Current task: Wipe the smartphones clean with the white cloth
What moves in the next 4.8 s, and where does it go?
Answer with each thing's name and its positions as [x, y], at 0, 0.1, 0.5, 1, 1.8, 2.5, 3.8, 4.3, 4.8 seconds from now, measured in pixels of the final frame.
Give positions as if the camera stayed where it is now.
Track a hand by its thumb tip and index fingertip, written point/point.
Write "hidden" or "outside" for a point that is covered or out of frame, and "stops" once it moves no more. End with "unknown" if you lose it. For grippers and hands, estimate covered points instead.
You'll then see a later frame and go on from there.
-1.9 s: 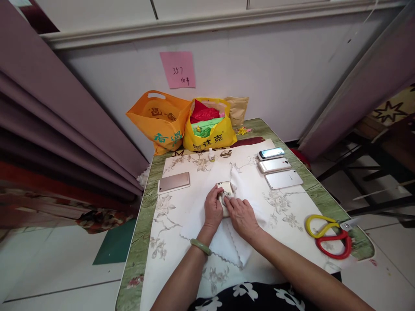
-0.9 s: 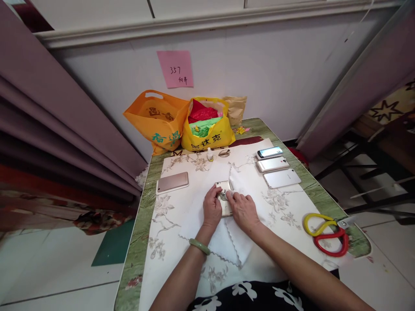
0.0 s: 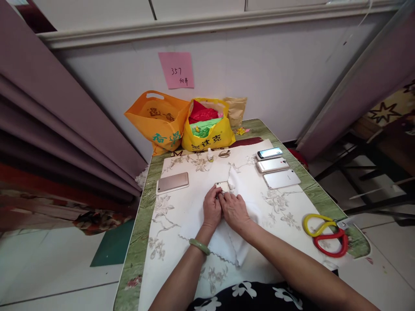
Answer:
right hand: [225, 203]/[221, 195] [225, 204]/[221, 196] [225, 204]/[221, 196] [226, 205]/[221, 196] [226, 204]/[221, 195] [234, 206]/[230, 196] [230, 209]/[223, 199] [227, 207]/[221, 196] [227, 205]/[221, 195]

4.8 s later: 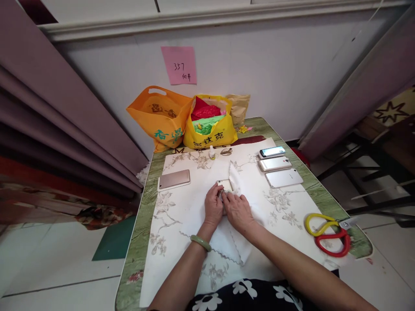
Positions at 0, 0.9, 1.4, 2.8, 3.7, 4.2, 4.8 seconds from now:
right hand: [228, 203]/[223, 193] [238, 201]/[230, 189] [237, 203]/[229, 192] [237, 203]/[228, 195] [241, 203]/[232, 194] [237, 193]/[231, 185] [235, 189]/[229, 182]

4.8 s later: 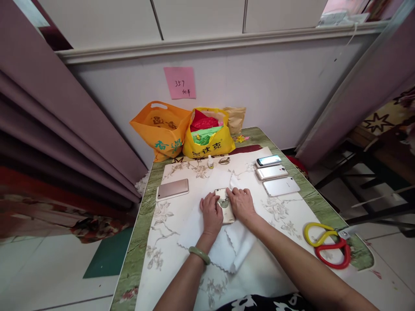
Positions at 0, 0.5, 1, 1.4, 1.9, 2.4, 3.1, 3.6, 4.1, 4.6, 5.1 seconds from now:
right hand: [233, 198]/[227, 191] [239, 221]/[231, 214] [234, 218]/[226, 213] [226, 213]/[218, 206] [240, 227]/[229, 218] [240, 227]/[227, 220] [240, 213]/[230, 206] [232, 221]/[219, 212] [239, 211]/[229, 205] [238, 204]/[228, 195] [237, 196]/[231, 187]

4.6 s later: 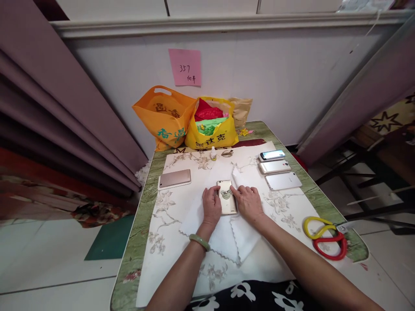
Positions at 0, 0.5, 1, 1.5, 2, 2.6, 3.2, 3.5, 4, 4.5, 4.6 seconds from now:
left hand: [216, 196]/[221, 189] [225, 196]/[225, 192] [222, 193]/[226, 194] [226, 195]/[232, 195] [224, 199]/[231, 196] [231, 202]/[227, 195] stops
right hand: [239, 195]/[230, 187] [239, 188]/[234, 179] [241, 186]/[237, 178] [249, 186]/[247, 177] [248, 186]/[246, 177] [246, 187]/[243, 183] [243, 190]/[239, 187] [241, 206]/[237, 203] [243, 200]/[236, 195] [243, 198]/[236, 191] [247, 205]/[239, 198]

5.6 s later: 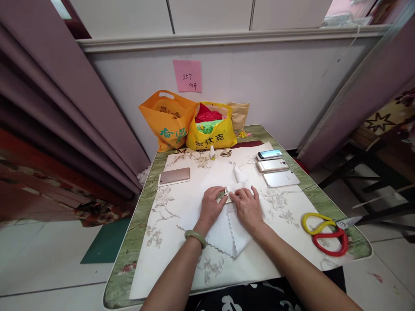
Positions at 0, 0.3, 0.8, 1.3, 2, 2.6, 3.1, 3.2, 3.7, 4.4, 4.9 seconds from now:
left hand: [226, 197]/[226, 190] [225, 198]/[226, 190] [225, 198]/[226, 191] [227, 198]/[226, 191] [227, 197]/[226, 192] [227, 196]/[226, 194] [223, 194]/[225, 195] [221, 194]/[224, 193] [220, 197]/[227, 192] [226, 200]/[227, 193] [226, 196]/[225, 200]
right hand: [238, 200]/[230, 196] [237, 205]/[228, 199] [237, 202]/[229, 195] [242, 199]/[234, 192] [239, 202]/[230, 195] [235, 196]/[228, 191] [244, 196]/[240, 192] [246, 195]/[242, 192] [249, 194]/[245, 191] [247, 196]/[243, 192] [245, 198]/[240, 193]

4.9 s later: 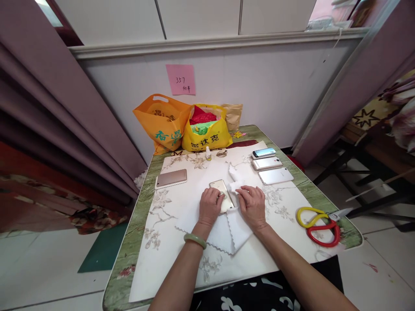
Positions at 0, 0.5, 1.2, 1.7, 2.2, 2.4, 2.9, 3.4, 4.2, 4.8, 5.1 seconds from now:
left hand: [223, 195]/[221, 199] [221, 194]/[222, 194] [219, 195]/[222, 195] [218, 195]/[222, 194] [217, 196]/[220, 193] [215, 196]/[219, 194] [211, 195]/[218, 194] stops
right hand: [241, 196]/[236, 192] [242, 197]/[236, 193] [234, 189]/[226, 182] [237, 209]/[226, 201] [237, 201]/[228, 192] [239, 212]/[230, 204] [235, 205]/[231, 198] [226, 213]/[221, 212] [229, 216]/[224, 206] [230, 215]/[226, 211] [221, 208]/[221, 211]

